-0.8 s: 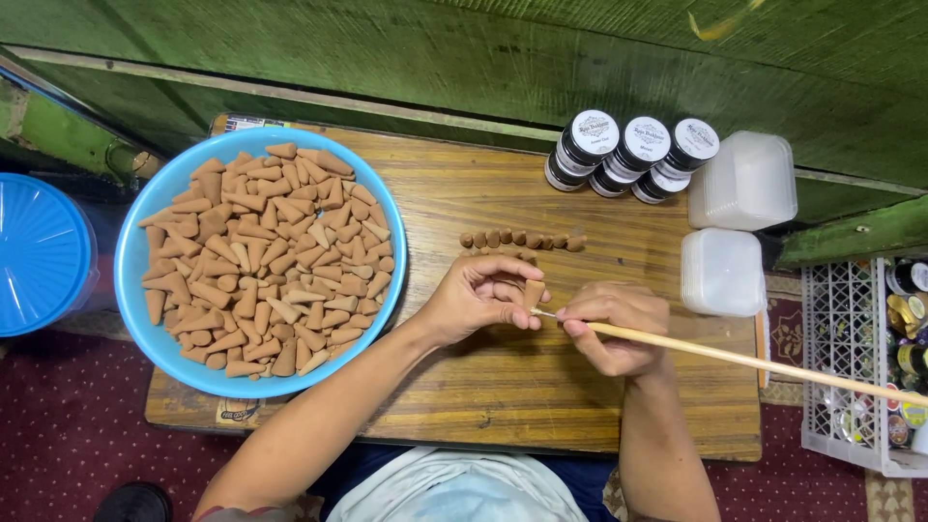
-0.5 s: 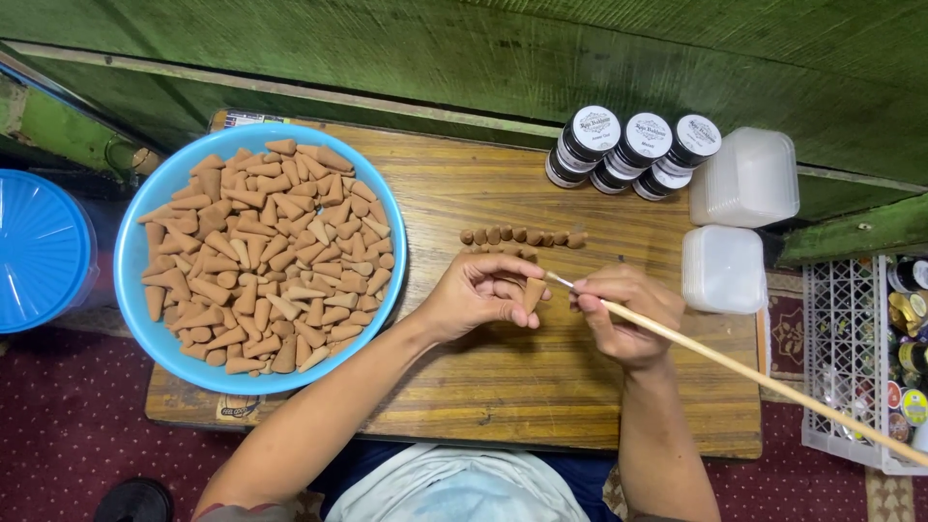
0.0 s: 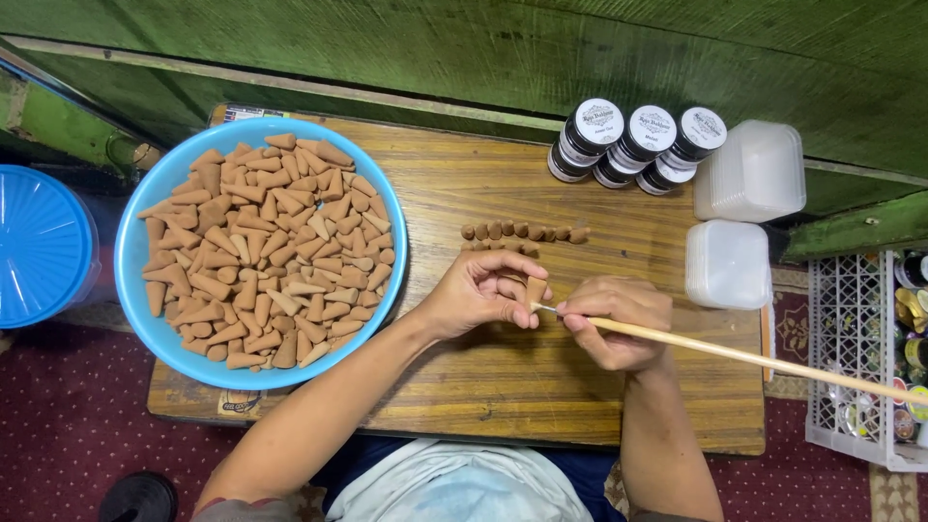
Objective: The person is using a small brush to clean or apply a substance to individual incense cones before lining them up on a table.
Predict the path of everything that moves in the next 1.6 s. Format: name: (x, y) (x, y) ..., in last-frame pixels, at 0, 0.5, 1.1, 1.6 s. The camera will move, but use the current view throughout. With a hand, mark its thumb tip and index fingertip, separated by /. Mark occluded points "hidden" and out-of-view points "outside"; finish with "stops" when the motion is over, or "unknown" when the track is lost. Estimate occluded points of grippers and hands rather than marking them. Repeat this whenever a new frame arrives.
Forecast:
right hand: (562, 312)/(562, 318) (573, 315)/(574, 320) (589, 295)/(583, 298) (568, 309)/(566, 313)

